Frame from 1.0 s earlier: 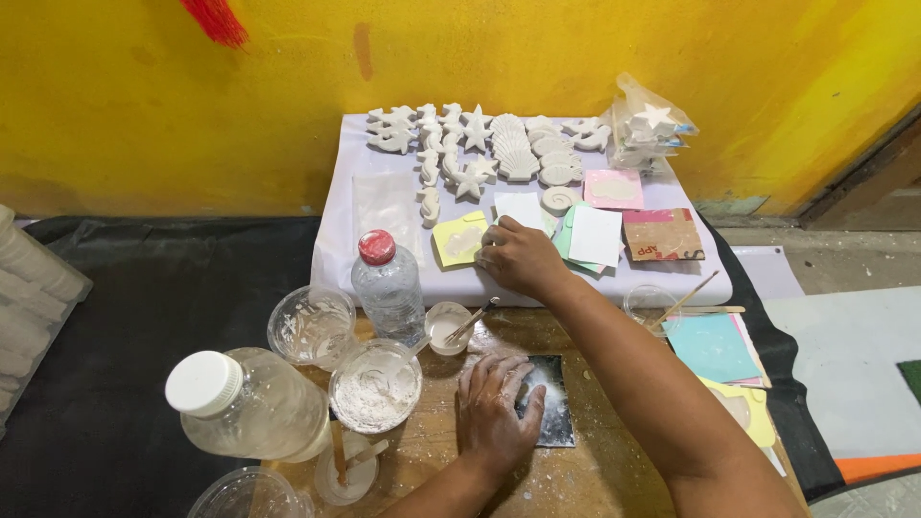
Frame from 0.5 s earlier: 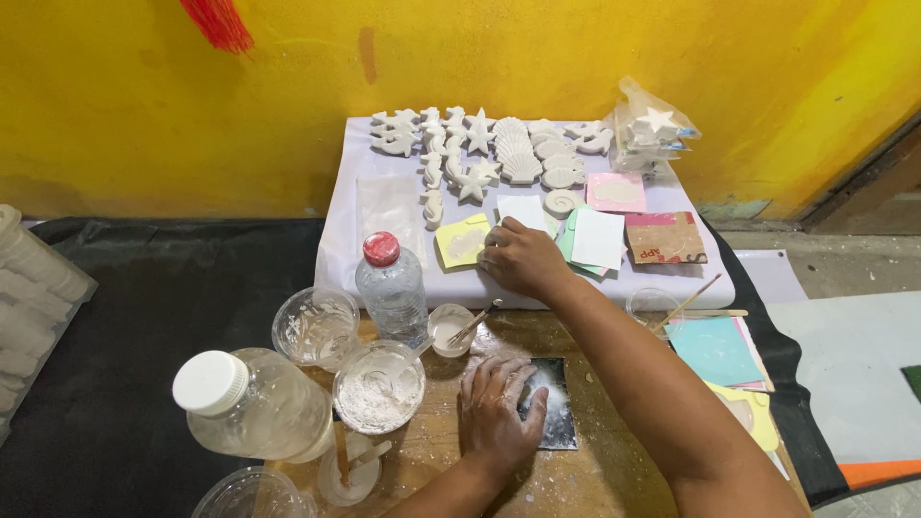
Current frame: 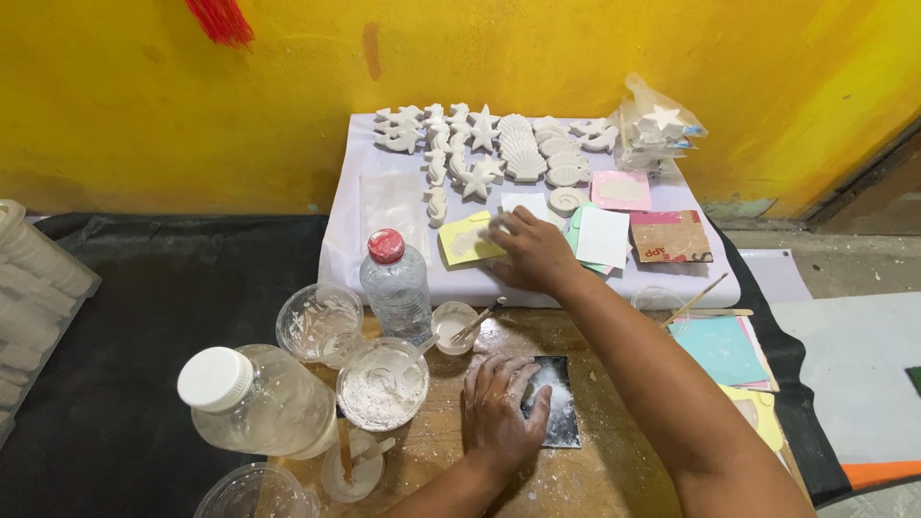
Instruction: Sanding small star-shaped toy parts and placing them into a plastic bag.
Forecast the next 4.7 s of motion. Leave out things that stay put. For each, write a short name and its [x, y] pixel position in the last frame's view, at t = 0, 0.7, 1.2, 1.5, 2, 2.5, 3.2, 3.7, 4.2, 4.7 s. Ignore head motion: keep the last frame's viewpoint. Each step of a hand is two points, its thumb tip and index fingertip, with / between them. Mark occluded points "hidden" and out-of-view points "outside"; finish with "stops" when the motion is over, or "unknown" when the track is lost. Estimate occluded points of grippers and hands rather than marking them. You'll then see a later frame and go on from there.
right hand: [485, 263]/[481, 232] [485, 269]/[465, 231] [491, 258]/[473, 226] [489, 254]/[479, 230] [494, 221]/[507, 225] [504, 216]/[499, 214] [535, 191]/[526, 185] [525, 163]/[538, 184] [498, 155]/[495, 142] [480, 200]/[469, 155]

